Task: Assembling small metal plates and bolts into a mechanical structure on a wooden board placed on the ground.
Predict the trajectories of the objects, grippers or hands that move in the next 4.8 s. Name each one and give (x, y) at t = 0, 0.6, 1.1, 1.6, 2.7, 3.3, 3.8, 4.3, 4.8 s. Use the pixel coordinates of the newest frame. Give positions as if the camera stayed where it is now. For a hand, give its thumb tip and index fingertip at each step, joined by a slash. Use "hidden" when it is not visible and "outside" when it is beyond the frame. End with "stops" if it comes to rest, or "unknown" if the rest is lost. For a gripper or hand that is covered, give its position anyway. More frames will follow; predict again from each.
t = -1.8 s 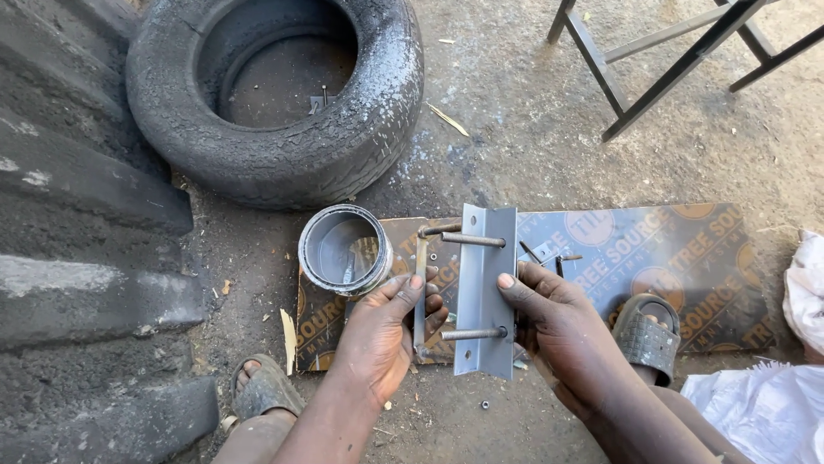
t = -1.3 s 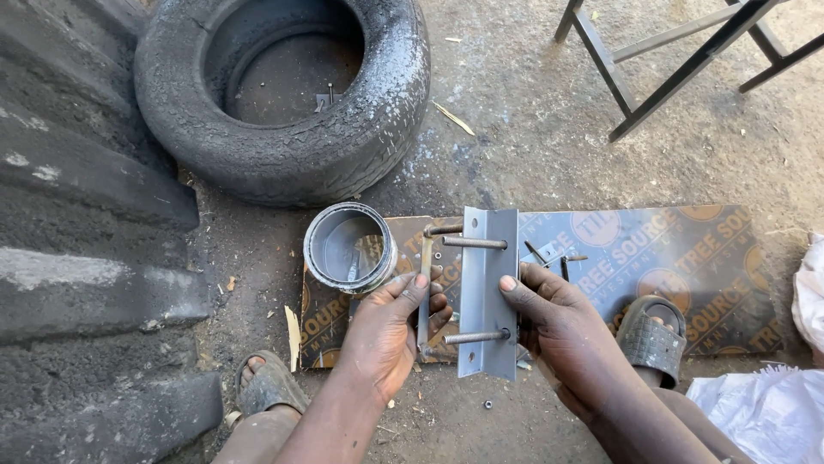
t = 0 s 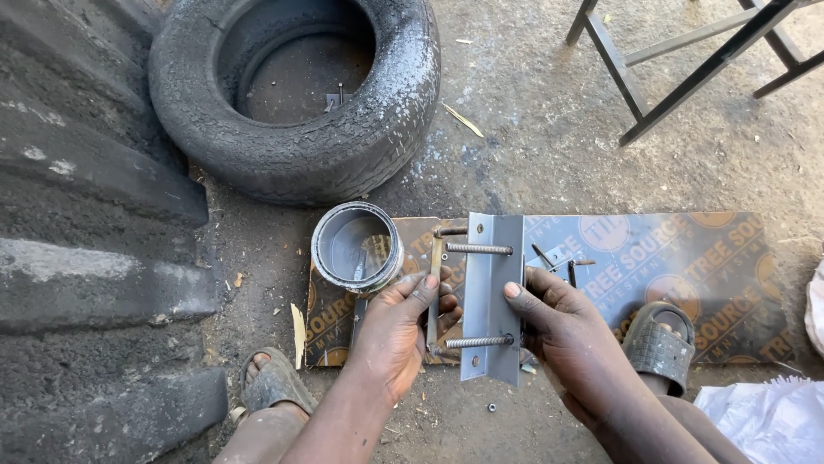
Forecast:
grey angle bracket with two bolts: (492, 298) (490, 301) (485, 310) (489, 297) (426, 290) (427, 301) (437, 311) (437, 305) (455, 280)
flat bar U-bolt: (435, 291) (441, 295) (458, 304) (468, 292) (420, 290) (422, 303) (431, 312) (428, 305) (446, 283)
left hand: (436, 279)/(446, 276) (443, 283)/(453, 278) (457, 289)/(477, 284) (461, 296)/(476, 283) (439, 280)/(437, 272) (428, 292)/(428, 284) (461, 292)/(460, 286) (452, 284)/(454, 275) (447, 271)/(458, 256)
right hand: (506, 287)/(484, 281) (500, 290)/(475, 281) (495, 303)/(472, 289) (502, 300)/(494, 277) (514, 277)/(514, 272) (495, 410)/(509, 404) (525, 391)/(542, 388) (545, 369)/(550, 366) (570, 248)/(566, 240)

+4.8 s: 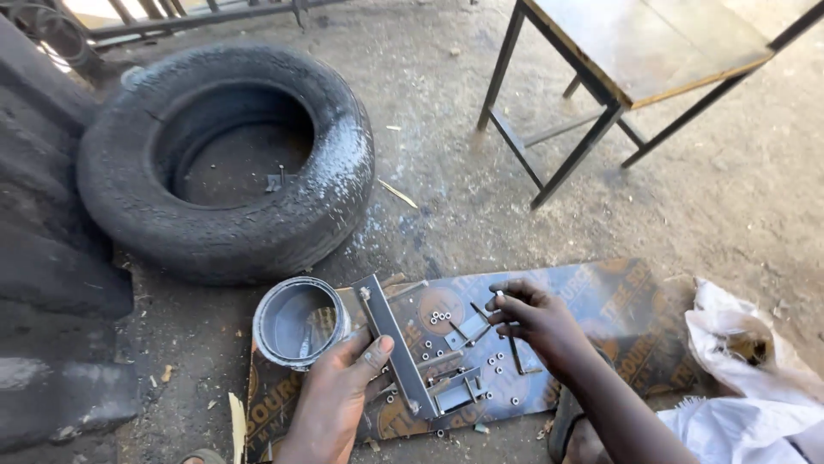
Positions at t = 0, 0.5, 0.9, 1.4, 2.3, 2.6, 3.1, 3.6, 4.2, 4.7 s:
grey angle bracket with two bolts: (397, 345) (373, 340) (382, 334) (378, 335) (381, 337) stops
flat bar U-bolt: (389, 349) (356, 341) (366, 335) (360, 337) (366, 340) (370, 341) (369, 339) (369, 342) stops
steel hex nut: (500, 295) (433, 378) (433, 370) (431, 368) (436, 372) (434, 374) stops
left hand: (388, 338)/(399, 323) (352, 328)/(373, 314) (362, 321)/(380, 309) (359, 323)/(374, 312) (363, 324)/(379, 314) (364, 326)/(383, 316) (367, 328)/(381, 314) (366, 326)/(382, 321) stops
right hand: (496, 306)/(492, 298) (435, 390)/(425, 375) (434, 379)/(426, 376) (433, 365)/(433, 380) (435, 356)/(444, 375) (429, 368)/(426, 389) (445, 351)/(455, 371) (467, 326)/(455, 341) (456, 335)/(437, 330) (447, 355)/(438, 342)

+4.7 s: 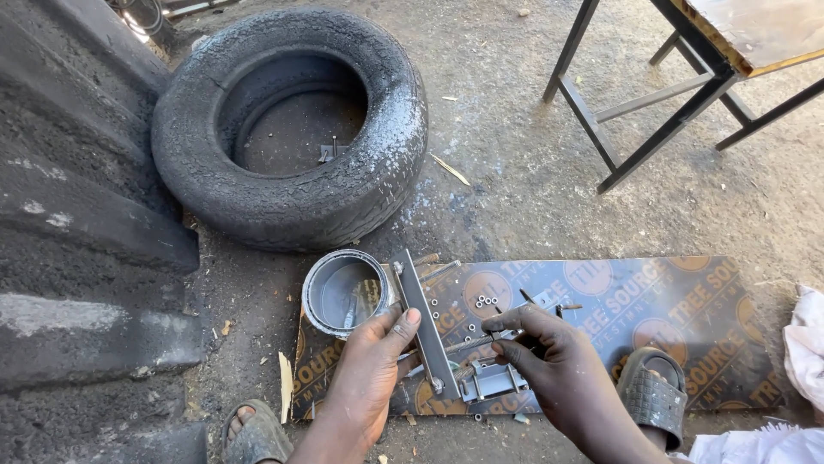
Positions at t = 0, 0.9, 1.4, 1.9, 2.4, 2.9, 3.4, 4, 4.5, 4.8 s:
right hand: (494, 345)/(485, 331) (481, 358)/(478, 318) (490, 352)/(489, 351) (490, 352)/(486, 340) (487, 355)/(511, 373) (484, 351)/(475, 331) (491, 349)/(486, 340) (493, 347)/(492, 339) (502, 333)/(527, 347) (521, 312)/(546, 355)

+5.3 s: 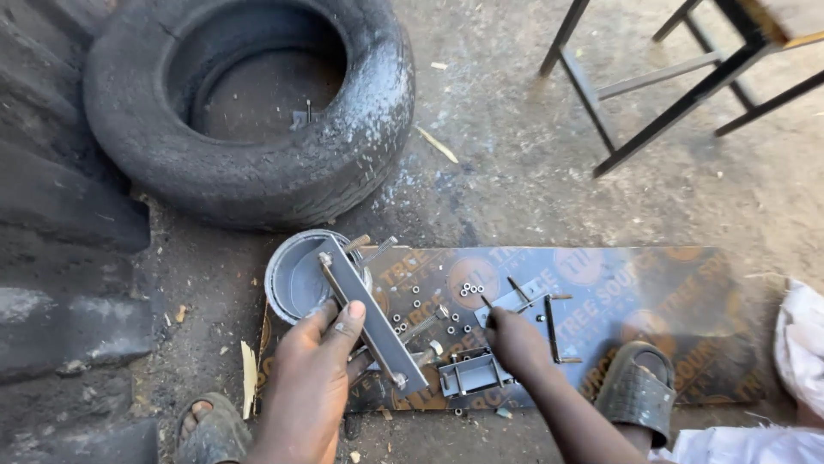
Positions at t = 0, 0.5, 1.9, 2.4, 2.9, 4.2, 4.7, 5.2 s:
grey angle bracket with two bolts: (373, 317) (373, 297) (429, 362) (441, 371) (435, 370) (440, 376) (444, 377) (448, 380)
flat bar U-bolt: (362, 321) (361, 300) (421, 363) (433, 370) (427, 370) (434, 375) (438, 376) (442, 380)
steel hex nut: (435, 348) (436, 323) (477, 428) (488, 435) (482, 431) (484, 436) stops
steel hex nut: (442, 312) (441, 291) (499, 390) (510, 400) (504, 398) (508, 406) (511, 408) (512, 412)
steel hex nut: hidden hidden (505, 303) (504, 303) (495, 304) (499, 312) (506, 309) (516, 319)
left hand: (358, 308)/(372, 293) (349, 278)/(361, 271) (425, 345)/(440, 322) (439, 352)/(448, 332) (432, 353)/(439, 330) (439, 359)/(449, 332) (443, 363)/(454, 346) (449, 368)/(461, 342)
right hand: (495, 329)/(495, 332) (457, 337)/(452, 326) (503, 313)/(523, 317) (501, 316)/(513, 319) (493, 317)/(506, 319) (497, 308)/(504, 327) (495, 322)/(510, 311) (511, 299)/(525, 341)

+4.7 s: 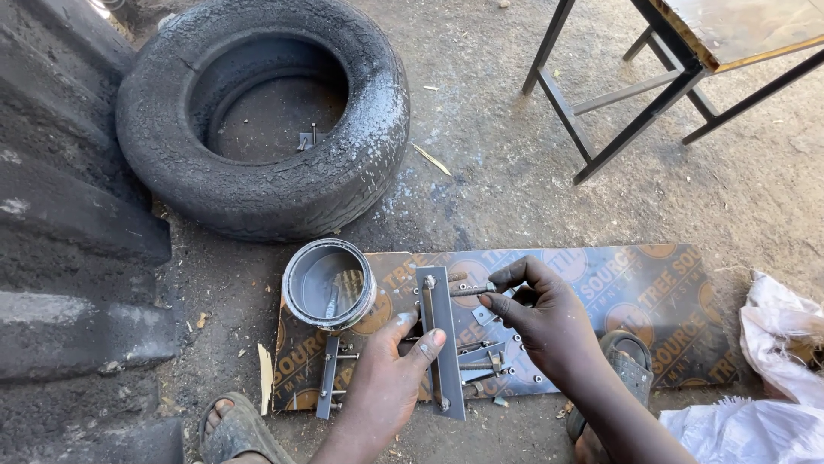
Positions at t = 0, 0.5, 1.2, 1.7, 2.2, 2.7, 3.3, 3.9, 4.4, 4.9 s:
grey angle bracket with two bolts: (442, 342) (445, 342) (440, 336) (442, 339) (442, 342) (453, 352) (453, 353) (454, 357) (455, 358) (448, 356)
flat bar U-bolt: (436, 342) (440, 342) (433, 336) (436, 339) (436, 341) (447, 352) (445, 353) (447, 357) (449, 358) (440, 354)
steel hex nut: (478, 387) (474, 387) (477, 384) (478, 387) (480, 391) (480, 406) (482, 407) (479, 410) stops
steel hex nut: (496, 363) (496, 364) (497, 361) (498, 364) (501, 372) (506, 393) stops
steel hex nut: (491, 287) (498, 294) (489, 283) (489, 288) (491, 293) (512, 314) (510, 315) (511, 320) (515, 324) (508, 315)
steel hex nut: hidden hidden hidden hidden (512, 288) (499, 290) (496, 292) (500, 297) (503, 301) (495, 295)
left hand: (440, 329)/(449, 318) (445, 330)/(454, 313) (441, 322)/(451, 302) (441, 325)/(452, 304) (443, 326)/(453, 306) (455, 340)/(468, 314) (455, 341)/(468, 314) (455, 345)/(467, 330) (456, 346)/(465, 341) (451, 341)/(463, 314)
right hand: (482, 299)/(494, 290) (494, 278)/(507, 312) (496, 288)/(501, 282) (529, 255)/(537, 295) (514, 293)/(506, 283) (499, 291)/(498, 294) (502, 293)/(508, 295) (502, 295)/(492, 300) (502, 280)/(495, 301) (476, 314)/(468, 303)

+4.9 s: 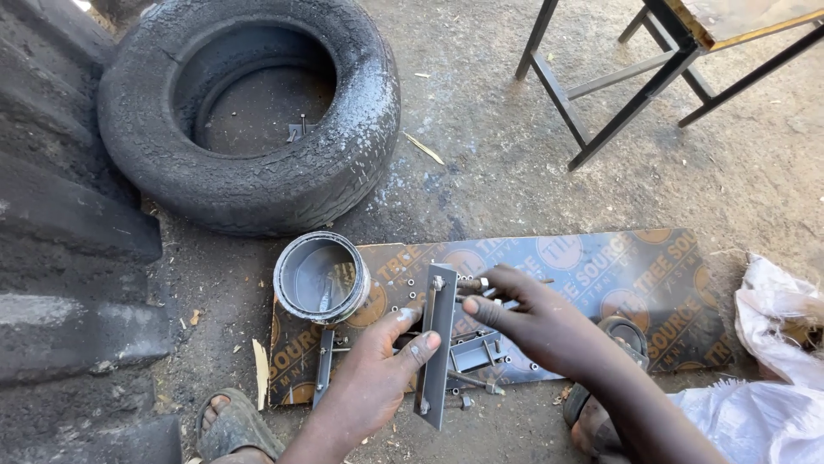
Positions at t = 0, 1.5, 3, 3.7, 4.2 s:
grey angle bracket with two bolts: (436, 347) (440, 351) (447, 363) (437, 352) (415, 331)
flat bar U-bolt: (429, 345) (433, 351) (440, 359) (431, 350) (408, 333)
steel hex nut: (465, 401) (455, 406) (477, 421) (464, 407) hidden
steel hex nut: (491, 387) (483, 395) (501, 405) (487, 389) hidden
steel hex nut: (497, 304) hidden (502, 322) (488, 313) hidden
steel hex nut: (484, 284) (477, 302) (488, 303) (474, 297) hidden
left hand: (439, 332)/(452, 304) (437, 339)/(433, 311) (445, 344)/(457, 334) (433, 334)/(440, 335) (402, 323)/(407, 335)
right hand: (464, 303)/(457, 293) (472, 304)/(482, 308) (484, 299)/(499, 318) (520, 264)/(521, 279) (481, 338)/(488, 328)

